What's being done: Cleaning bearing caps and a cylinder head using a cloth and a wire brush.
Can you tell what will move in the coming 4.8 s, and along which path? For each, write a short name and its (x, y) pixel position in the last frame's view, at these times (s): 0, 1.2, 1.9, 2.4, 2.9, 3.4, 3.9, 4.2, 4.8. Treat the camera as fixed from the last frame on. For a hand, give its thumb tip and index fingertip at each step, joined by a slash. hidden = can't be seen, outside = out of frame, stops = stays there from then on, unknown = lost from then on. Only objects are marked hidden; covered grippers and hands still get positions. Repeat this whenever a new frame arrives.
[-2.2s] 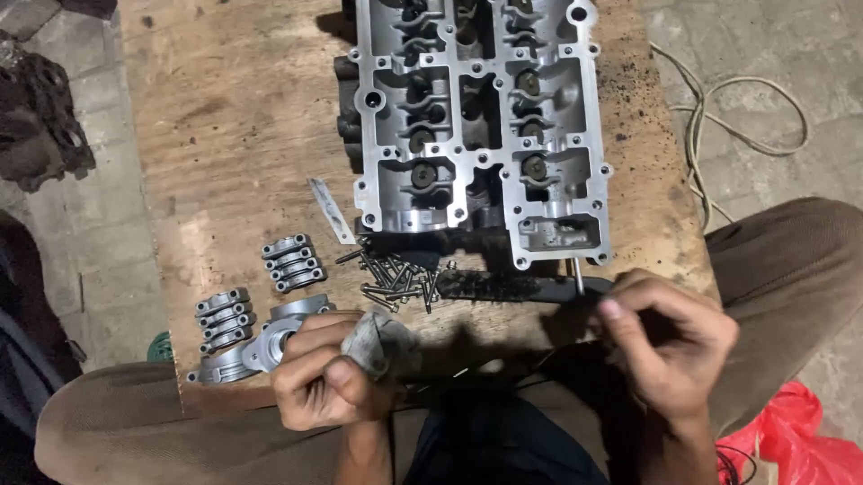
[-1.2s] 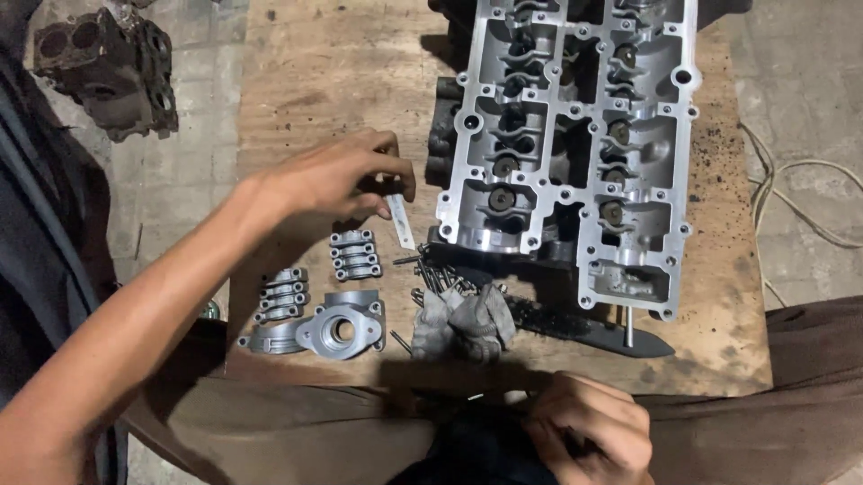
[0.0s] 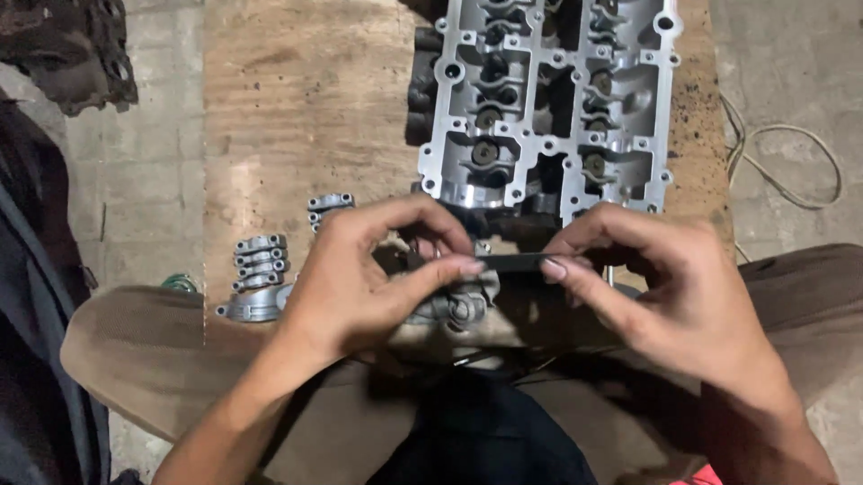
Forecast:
grey cleaning cloth: (452, 299) (451, 288) (463, 289) (466, 280) (480, 290) (473, 293) (456, 295) (457, 298) (458, 307)
flat metal scraper blade: (510, 263) (470, 258) (457, 267) (490, 302) (514, 259) (489, 260) (489, 280) (526, 299) (670, 305)
left hand: (471, 275)/(463, 257) (461, 317)/(478, 292) (483, 297)/(480, 294) (466, 272)/(478, 266) (459, 292)/(454, 240) (498, 316)/(497, 307) (486, 315)/(480, 298) (494, 331)/(495, 319) (472, 317)/(472, 305)
right hand: (553, 278)/(553, 261) (510, 309)/(505, 292) (501, 317)/(503, 314) (513, 336)/(515, 335) (545, 313)/(537, 308) (509, 324)/(509, 311) (538, 324)/(553, 318) (507, 318)/(525, 314) (665, 317)/(669, 319)

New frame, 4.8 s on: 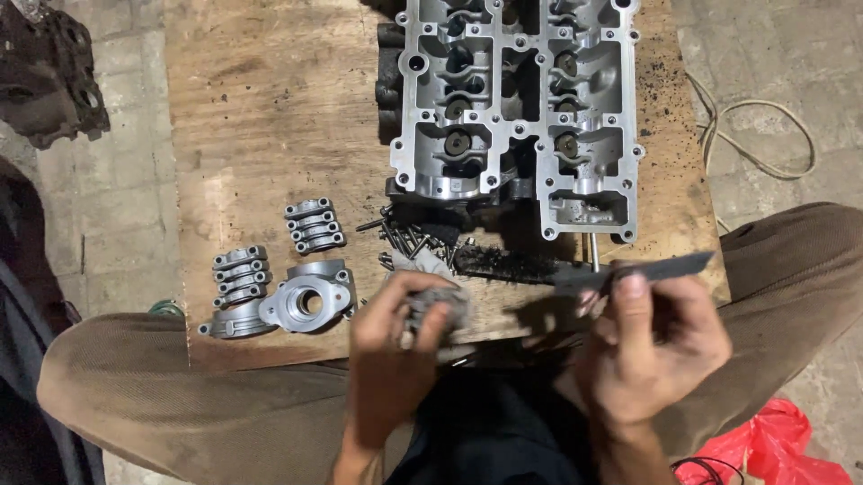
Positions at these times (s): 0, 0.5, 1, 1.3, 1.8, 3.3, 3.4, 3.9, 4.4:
grey cleaning cloth: (436, 299) (438, 301) (438, 305) (435, 294) hidden (416, 272) stops
flat metal scraper blade: (634, 272) (489, 294) (631, 274) (744, 214) (594, 110) (623, 160) (623, 161) (600, 163) (592, 166)
left hand: (447, 305)/(447, 293) (447, 317)/(445, 288) (441, 331)/(440, 294) (450, 281)/(428, 245) (594, 236)/(497, 78) (583, 221)/(498, 143) (583, 223)/(498, 141) (582, 225)/(497, 146) (581, 226)/(494, 148)
right hand: (630, 283)/(634, 286) (481, 314)/(483, 299) (639, 285)/(655, 281) (751, 216)/(767, 201) (595, 137)/(613, 21) (592, 176)/(626, 152) (592, 179)/(623, 153) (587, 179)/(612, 156) (582, 180)/(593, 158)

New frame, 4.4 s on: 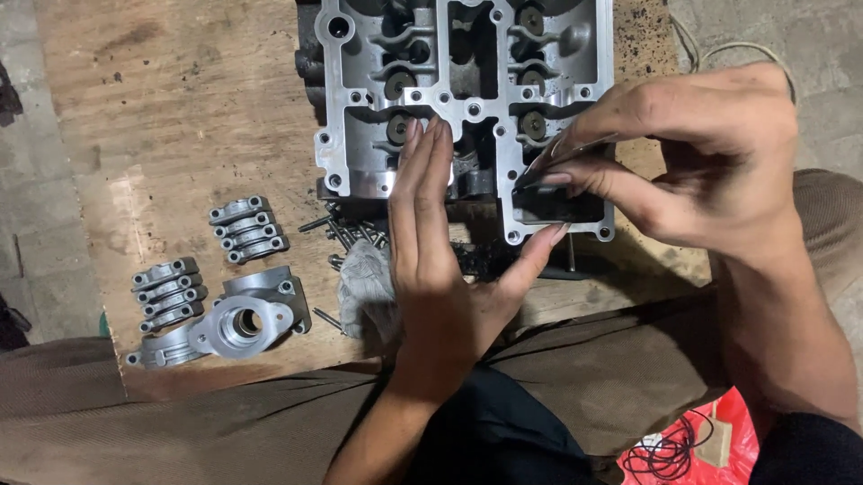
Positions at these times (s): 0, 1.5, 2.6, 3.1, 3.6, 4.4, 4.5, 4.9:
flat metal scraper blade: (566, 159) (621, 151) (702, 163) (724, 99) (686, 79) (614, 149) stops
left hand: (556, 228)/(443, 139) (511, 250)/(516, 204) (617, 241)/(545, 136) (512, 246)/(496, 242) (508, 286)/(507, 281) (647, 167)/(574, 14) (647, 158)/(579, 6) (656, 128)/(580, 9)
right hand: (555, 176)/(568, 149) (630, 169)/(664, 128) (681, 169)/(736, 166) (726, 104)/(747, 93) (727, 85)/(745, 67) (652, 171)/(636, 131) (643, 184)/(643, 147) (641, 175)/(632, 142)

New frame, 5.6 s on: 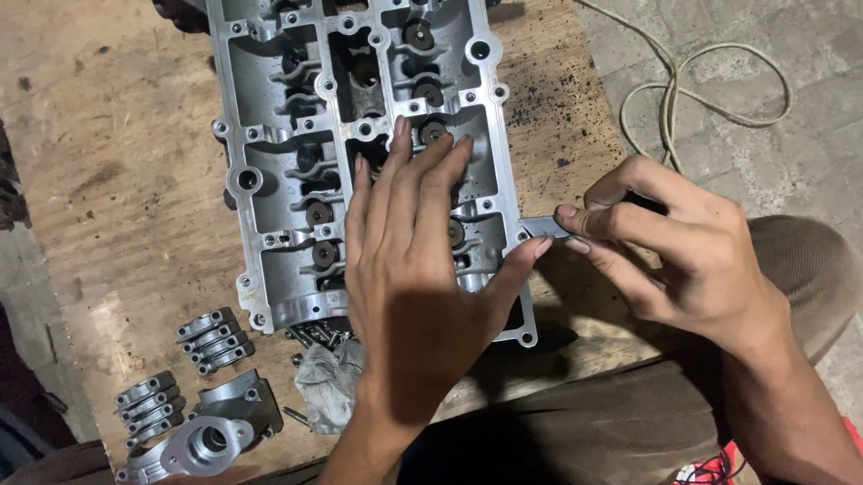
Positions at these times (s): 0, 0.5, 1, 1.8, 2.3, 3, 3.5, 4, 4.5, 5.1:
flat metal scraper blade: (553, 226) (551, 229) (553, 232) (566, 189) (569, 190) (567, 199) (568, 204) stops
left hand: (549, 234)/(464, 148) (549, 238)/(469, 157) (559, 243)/(470, 160) (564, 255)/(471, 162) (556, 239)/(467, 155) stops
right hand: (575, 246)/(586, 241) (576, 249)/(586, 241) (582, 256)/(577, 240) (547, 212)/(543, 200) (554, 209)/(560, 198) (553, 220)/(552, 199) (554, 219)/(561, 208) (557, 220)/(564, 209) (561, 220)/(558, 203) (562, 222)/(563, 212)

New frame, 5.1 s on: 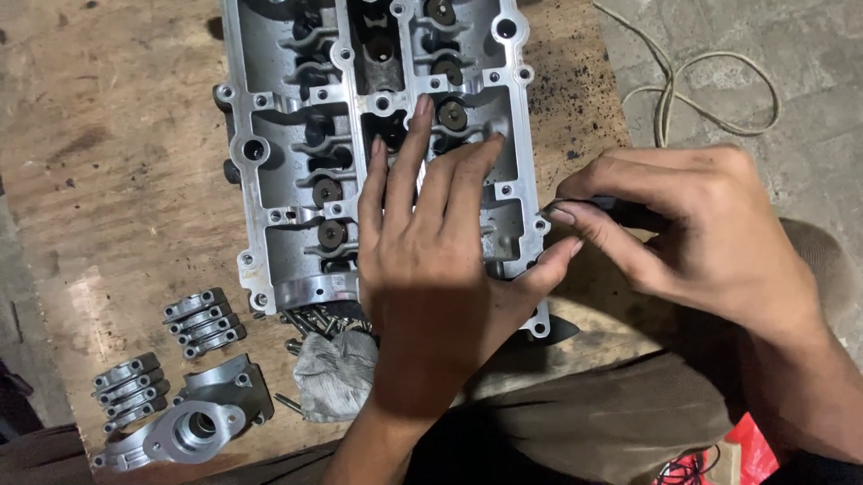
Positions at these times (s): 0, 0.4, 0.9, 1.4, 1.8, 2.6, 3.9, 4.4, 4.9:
flat metal scraper blade: (583, 203) (580, 198) (568, 227) (556, 249) (573, 230) (571, 214) (564, 220) (564, 221) (560, 210)
left hand: (576, 232)/(493, 143) (594, 245)/(494, 153) (598, 257)/(492, 156) (575, 262)/(504, 165) (566, 235)/(506, 167) (552, 227)/(507, 165) (558, 224)/(506, 177) (565, 226)/(506, 179) (555, 220)/(506, 176)
right hand: (576, 218)/(578, 209) (589, 217)/(580, 198) (589, 246)/(570, 215) (590, 274)/(573, 249) (594, 272)/(584, 256) (595, 256)/(581, 239) (596, 252)/(582, 232) (602, 248)/(592, 233) (593, 235)/(579, 218)

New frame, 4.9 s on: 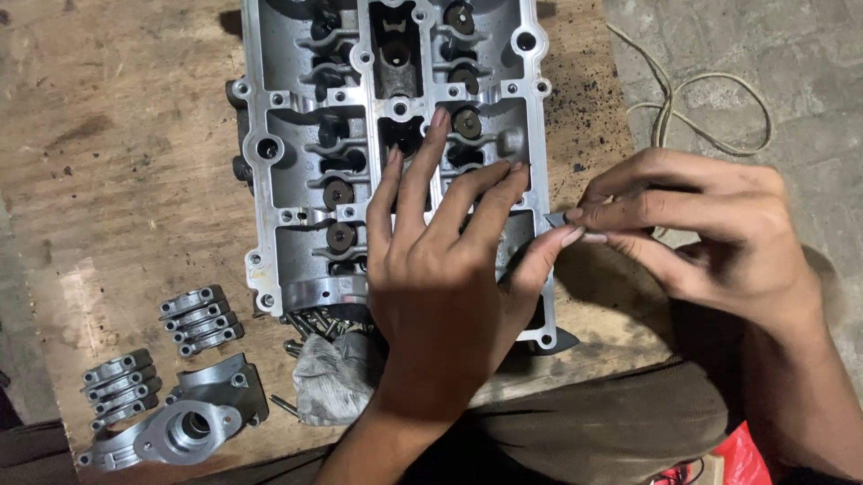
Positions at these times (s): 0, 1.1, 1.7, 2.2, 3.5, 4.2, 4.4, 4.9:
grey cleaning cloth: (336, 380) (336, 380) (336, 380) (356, 391) outside (194, 449) (224, 465) outside
flat metal scraper blade: (570, 217) (571, 227) (577, 192) (602, 134) (345, 458) (184, 399) (197, 458) (197, 458)
left hand: (570, 226)/(524, 180) (574, 230)/(526, 186) (498, 301)/(486, 312) (375, 431)/(366, 372) outside/(40, 475) (133, 480)/(146, 412) (174, 480)/(172, 436) outside
right hand: (602, 243)/(589, 225) (604, 259)/(589, 238) (593, 206)/(593, 198) (607, 142)/(611, 133) (388, 446)/(373, 429) (265, 423)/(240, 377) outside/(279, 412) outside/(461, 466)

